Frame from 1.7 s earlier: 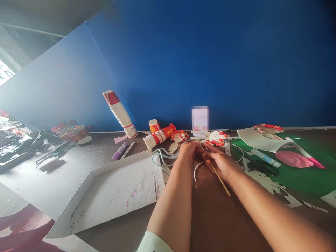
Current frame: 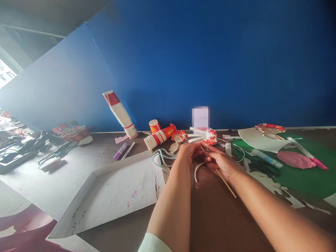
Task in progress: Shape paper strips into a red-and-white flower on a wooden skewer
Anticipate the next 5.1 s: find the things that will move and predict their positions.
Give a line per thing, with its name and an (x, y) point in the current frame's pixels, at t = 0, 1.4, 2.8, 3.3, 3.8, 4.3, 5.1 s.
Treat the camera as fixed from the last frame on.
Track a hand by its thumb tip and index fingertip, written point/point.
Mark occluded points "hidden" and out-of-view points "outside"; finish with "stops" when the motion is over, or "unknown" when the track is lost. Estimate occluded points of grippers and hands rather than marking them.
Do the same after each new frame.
right hand: (204, 153)/(201, 141) (204, 152)/(202, 144) (202, 151)/(199, 143) (202, 150)/(201, 146) (202, 151)/(201, 145) (202, 149)/(200, 146) (201, 150)/(199, 150)

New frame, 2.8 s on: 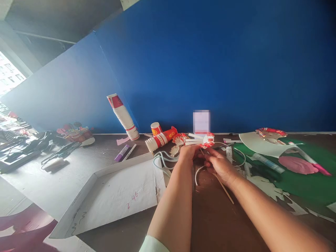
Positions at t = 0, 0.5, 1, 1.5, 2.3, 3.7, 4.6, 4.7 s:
left hand: (201, 146)/(200, 146) (202, 145)/(202, 145) (204, 145)/(202, 145) (203, 146)/(202, 145) (201, 146)/(200, 146) (203, 145)/(202, 145) (195, 143)/(195, 145) (197, 144)/(196, 145)
right hand: (203, 155)/(200, 146) (203, 154)/(201, 149) (202, 154)/(202, 148) (202, 152)/(201, 149) stops

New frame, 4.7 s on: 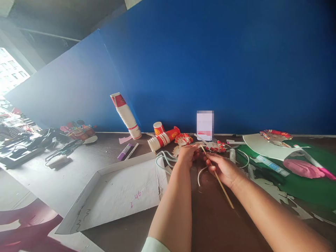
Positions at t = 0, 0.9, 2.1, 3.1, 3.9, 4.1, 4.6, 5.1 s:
red-and-white paper flower on a stem: (215, 146) (220, 145) (222, 146) stops
wooden skewer: (217, 177) (220, 176) (222, 177) (222, 177) (223, 178) (223, 179) stops
right hand: (206, 156)/(205, 152) (210, 156)/(207, 145) (210, 157)/(206, 146) stops

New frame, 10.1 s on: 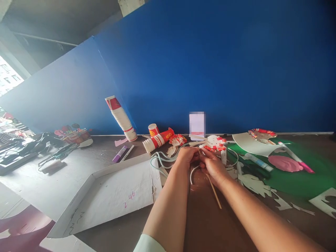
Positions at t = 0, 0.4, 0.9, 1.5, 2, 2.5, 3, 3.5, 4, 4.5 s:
red-and-white paper flower on a stem: (214, 143) (213, 144) (212, 144) (212, 143) (211, 143) (213, 145) (212, 143) (208, 141) (207, 143) (211, 145)
right hand: (198, 155)/(197, 145) (198, 155)/(197, 146) (197, 155)/(196, 147) (199, 155)/(197, 147) (199, 153)/(195, 153) (197, 154)/(198, 149) stops

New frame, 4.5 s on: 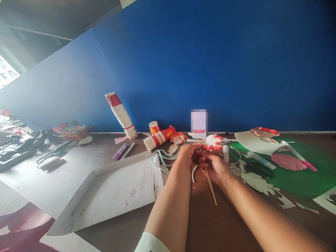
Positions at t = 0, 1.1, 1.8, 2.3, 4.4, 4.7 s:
red-and-white paper flower on a stem: (213, 143) (212, 145) (207, 143) (206, 143) (202, 138) (207, 141)
left hand: (202, 143)/(201, 146) (201, 144)/(200, 145) (200, 146)/(199, 146) (199, 146)/(199, 145) (192, 142)/(191, 144) (194, 144)/(194, 145)

